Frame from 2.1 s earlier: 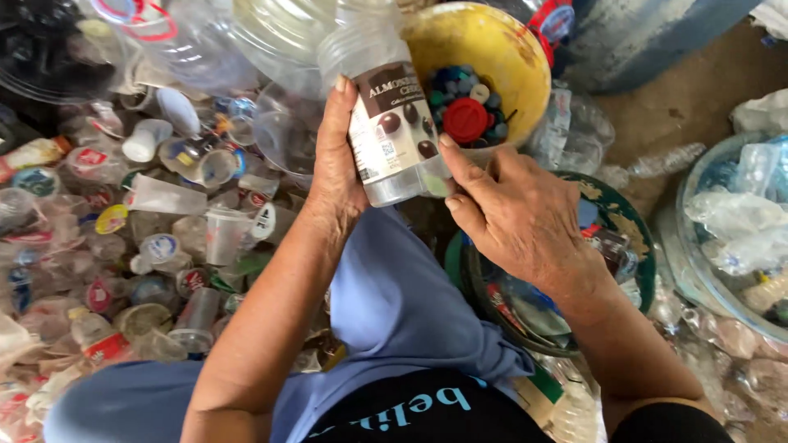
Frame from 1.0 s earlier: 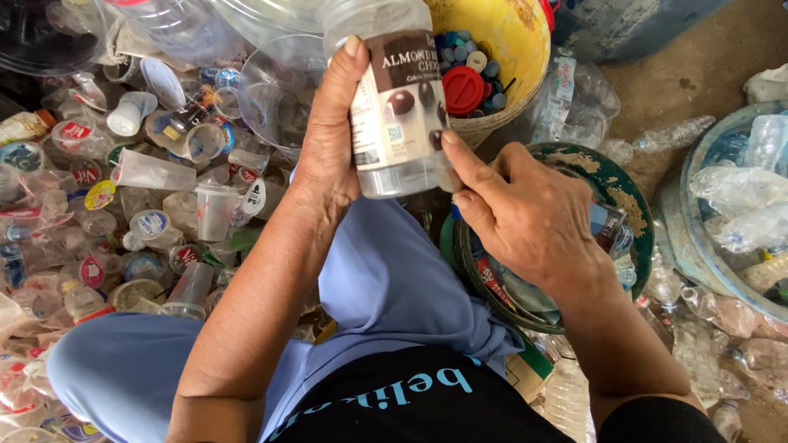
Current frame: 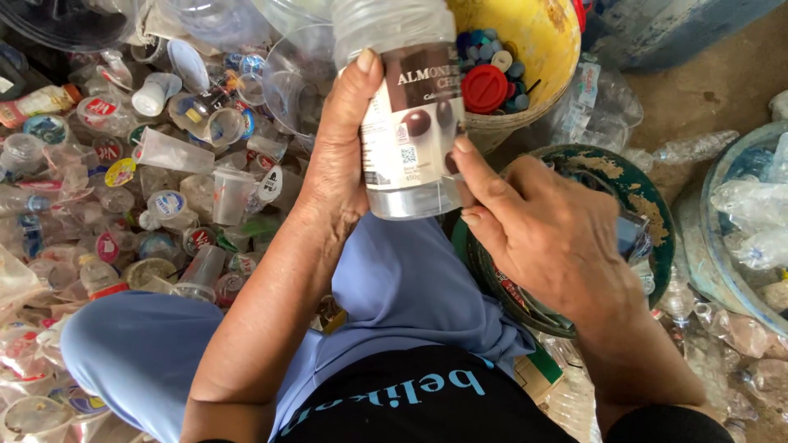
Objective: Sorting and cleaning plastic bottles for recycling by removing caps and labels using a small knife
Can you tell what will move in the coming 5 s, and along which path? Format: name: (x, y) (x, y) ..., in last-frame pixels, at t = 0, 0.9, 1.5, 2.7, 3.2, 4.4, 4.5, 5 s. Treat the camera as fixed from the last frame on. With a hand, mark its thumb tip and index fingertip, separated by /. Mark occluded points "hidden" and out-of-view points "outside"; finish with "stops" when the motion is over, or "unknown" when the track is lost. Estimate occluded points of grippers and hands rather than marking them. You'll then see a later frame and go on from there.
clear plastic jar: (406, 108) (409, 114) (416, 109) (390, 125) (384, 124) (390, 143) (393, 144) (410, 164)
blue-handled utility knife: (465, 194) (512, 177) (558, 144) (445, 202) (427, 195) (441, 191) (434, 190) (444, 191)
brown and cream chocolate label: (414, 117) (438, 146) (424, 102) (393, 116) (383, 103) (395, 116) (400, 115) (419, 137)
left hand: (365, 67)/(404, 66) (373, 163)/(394, 93) (374, 155)/(363, 85) (340, 158)/(335, 103) (351, 174)/(324, 113) (358, 189)/(342, 127) (363, 189)/(345, 128) (374, 200)/(369, 139)
right hand: (465, 200)/(461, 142) (462, 203)/(479, 115) (529, 130)/(560, 69) (439, 196)/(449, 132) (429, 197)/(414, 150) (436, 198)/(428, 134) (438, 197)/(419, 140) (470, 177)/(449, 143)

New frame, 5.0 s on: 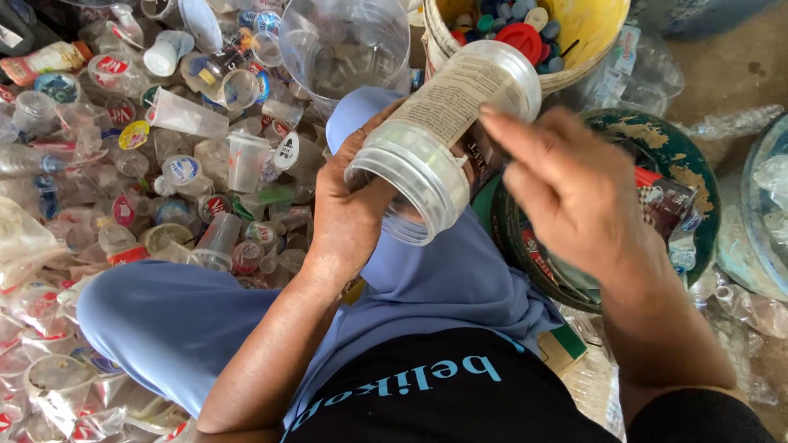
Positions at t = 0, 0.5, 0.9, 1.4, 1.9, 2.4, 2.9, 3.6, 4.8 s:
clear plastic jar: (443, 138) (442, 126) (447, 131) (446, 143) (455, 120) (454, 121) (449, 90) (446, 79) (354, 37)
blue-handled utility knife: (482, 169) (491, 170) (512, 161) (539, 151) (542, 146) (545, 126) (549, 90) (552, 131) (519, 144)
brown and cream chocolate label: (456, 108) (455, 92) (464, 96) (472, 105) (463, 84) (464, 83) (498, 77) (467, 88) (348, 43)
left hand: (402, 177)/(399, 109) (396, 176)/(394, 98) (392, 179)/(406, 103) (400, 184)/(413, 115) (395, 179)/(405, 90) (395, 160)/(409, 77) (473, 146)/(425, 16) (403, 99)/(339, 27) (191, 15)/outside
right hand: (510, 154)/(491, 115) (493, 179)/(476, 134) (495, 144)/(485, 118) (479, 167)/(488, 126) (512, 111)/(528, 120) (501, 128)/(508, 126) (500, 92)/(507, 90) (487, 96)/(517, 66) (485, 164)/(520, 75)

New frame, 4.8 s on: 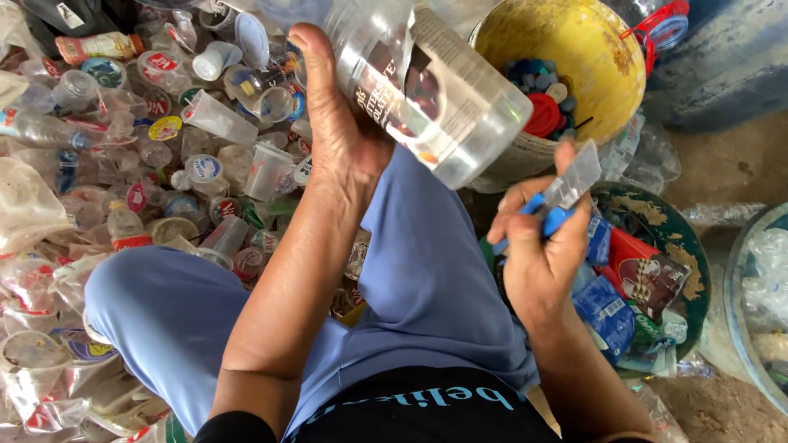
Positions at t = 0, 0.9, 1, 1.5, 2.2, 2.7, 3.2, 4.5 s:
clear plastic jar: (425, 89) (408, 89) (409, 88) (389, 85) (401, 81) (384, 88) (458, 98) (516, 139)
blue-handled utility knife: (552, 209) (531, 216) (522, 221) (486, 219) (475, 210) (471, 207) (536, 227) (578, 242)
brown and cream chocolate label: (419, 92) (414, 96) (414, 94) (404, 92) (427, 112) (417, 132) (474, 142) (512, 138)
left hand: (298, 46)/(376, 17) (317, 58)/(353, 89) (300, 49)/(345, 16) (302, 69)/(305, 33) (341, 108)/(330, 56) (337, 136)/(288, 35) (412, 110)/(412, 32) (485, 48)/(490, 54)
right hand: (516, 220)/(563, 150) (495, 216)/(527, 155) (486, 222)/(520, 158) (471, 236)/(497, 157) (462, 228)/(514, 142) (458, 224)/(498, 138) (512, 236)/(571, 159) (577, 253)/(574, 204)

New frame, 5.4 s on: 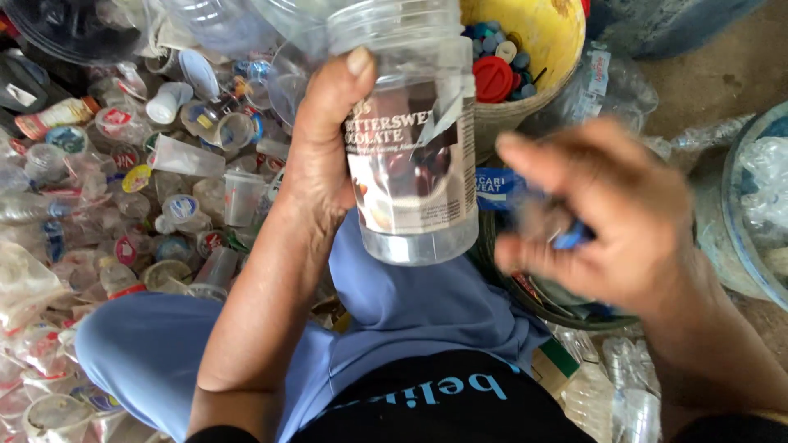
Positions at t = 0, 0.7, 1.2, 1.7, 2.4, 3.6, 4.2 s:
clear plastic jar: (409, 133) (415, 176) (419, 163) (434, 167) (408, 118) (498, 119) (502, 109)
blue-handled utility knife: (566, 236) (507, 181) (498, 175) (494, 175) (507, 128) (691, 61) (599, 115)
brown and cream chocolate label: (409, 154) (413, 177) (414, 166) (425, 159) (420, 143) (624, 86) hidden
left hand: (361, 69)/(398, 70) (412, 105)/(433, 112) (409, 93)/(442, 103) (429, 97)/(451, 109) (392, 104)/(367, 63) (485, 190)/(480, 151) (414, 101)/(475, 111)
right hand: (489, 238)/(508, 151) (452, 168)/(466, 166) (445, 150)/(464, 157) (445, 168)/(452, 166) (450, 158)/(476, 93) (649, 80)/(665, 76) (568, 108)/(569, 75)

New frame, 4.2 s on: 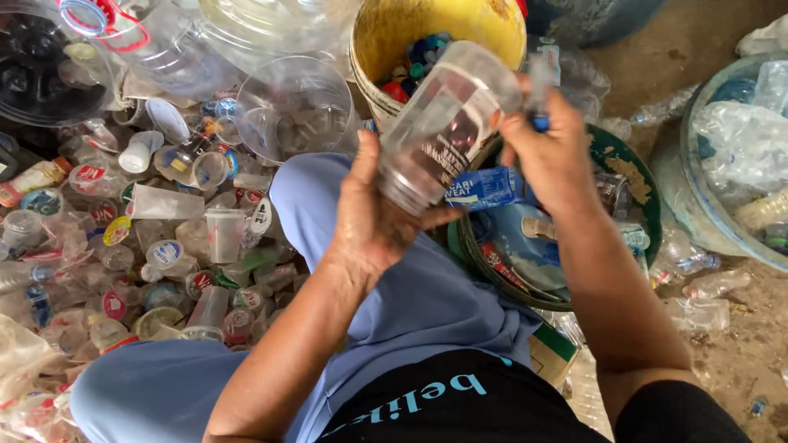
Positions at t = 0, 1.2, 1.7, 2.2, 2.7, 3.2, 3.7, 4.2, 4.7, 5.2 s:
clear plastic jar: (448, 126) (405, 122) (396, 129) (387, 130) (393, 134) (419, 124) (435, 121) (448, 116) (425, 120) (477, 132)
blue-handled utility knife: (539, 117) (447, 195) (433, 189) (448, 178) (461, 169) (486, 169) (488, 151) (514, 156) (678, 173) (607, 165)
torn brown label strip: (453, 141) (444, 125) (432, 130) (422, 133) (431, 145) (436, 152) (464, 130) (473, 143) (632, 163) (567, 184)
left hand: (363, 131)/(426, 129) (362, 147)/(413, 123) (343, 150)/(406, 138) (344, 161)/(402, 131) (368, 160)/(388, 134) (343, 147)/(397, 140) (456, 186)/(436, 161) (443, 172)/(434, 148) (385, 146)/(396, 143) (486, 199)/(487, 170)
right hand: (510, 115)/(506, 84) (446, 204)/(436, 153) (443, 190)/(426, 151) (433, 187)/(420, 150) (417, 183)/(439, 158) (445, 166)/(456, 187) (450, 147)/(466, 167) (490, 166)/(500, 169) (662, 143)/(700, 133) (587, 167)/(599, 170)

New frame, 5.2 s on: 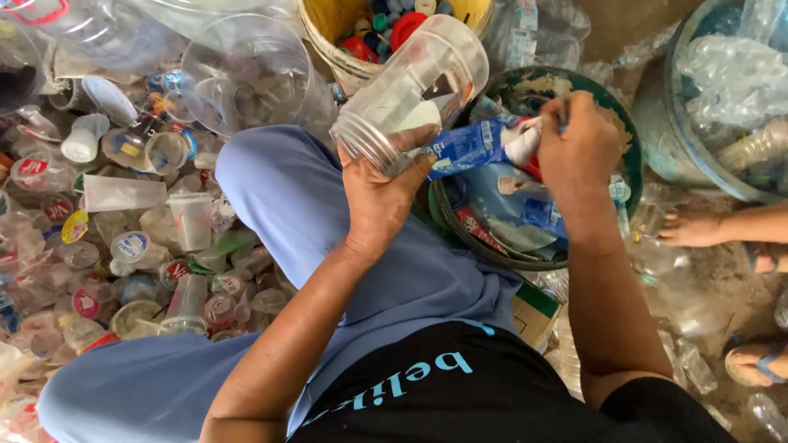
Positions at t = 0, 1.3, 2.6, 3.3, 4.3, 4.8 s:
clear plastic jar: (412, 94) (402, 120) (386, 125) (383, 129) (383, 127) (399, 121)
blue-handled utility knife: (563, 113) (439, 146) (435, 146) (455, 116) (508, 139) (532, 149)
torn brown label strip: (524, 139) (497, 66) stops
left hand: (433, 166)/(429, 135) (438, 166)/(423, 165) (423, 168)/(410, 163) (415, 179)/(401, 168) (407, 188)/(400, 173) (415, 188)/(407, 168)
right hand: (542, 118)/(556, 119) (432, 163)/(432, 117) (428, 156)/(423, 125) (463, 127)/(459, 96) (512, 60)/(510, 71) (509, 90)/(492, 94)

